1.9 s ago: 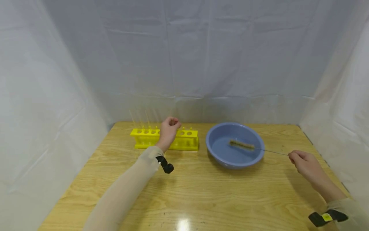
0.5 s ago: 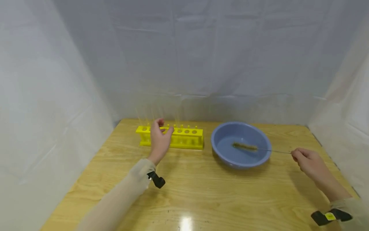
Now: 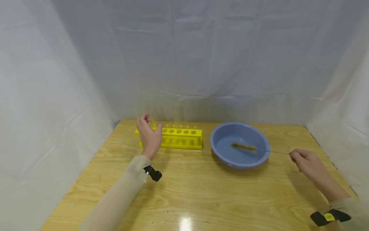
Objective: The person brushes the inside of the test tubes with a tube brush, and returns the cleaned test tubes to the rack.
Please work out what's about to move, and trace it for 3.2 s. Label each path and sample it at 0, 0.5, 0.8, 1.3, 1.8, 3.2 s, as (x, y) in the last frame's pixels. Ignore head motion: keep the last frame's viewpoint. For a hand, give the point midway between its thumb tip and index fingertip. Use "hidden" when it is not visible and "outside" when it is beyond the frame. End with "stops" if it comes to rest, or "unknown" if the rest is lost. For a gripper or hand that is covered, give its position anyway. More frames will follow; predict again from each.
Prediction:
clear glass test tube: (160, 116) (160, 116) (160, 116) (159, 115) (158, 112) (161, 106)
left hand: (151, 119) (151, 119) (152, 119) (153, 118) (153, 113) (157, 105)

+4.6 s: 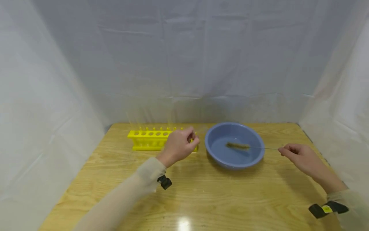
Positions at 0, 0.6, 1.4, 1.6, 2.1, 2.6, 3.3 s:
test tube brush with wire handle: (249, 147) (250, 146) (253, 146) (253, 147) (253, 146) (257, 143) (257, 143)
clear glass test tube: (189, 137) (193, 143) (194, 148) stops
left hand: (190, 139) (195, 143) (198, 148) stops
right hand: (273, 151) (274, 146) (276, 143) (277, 145) (275, 145) (278, 138) (280, 135)

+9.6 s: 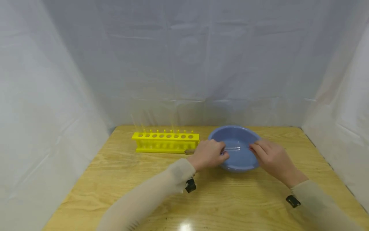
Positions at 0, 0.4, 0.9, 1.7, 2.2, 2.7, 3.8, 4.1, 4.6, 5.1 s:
right hand: (243, 146) (241, 150) (243, 151) (244, 150) (241, 153) (245, 154) (244, 154) (243, 156) (241, 151) (246, 152)

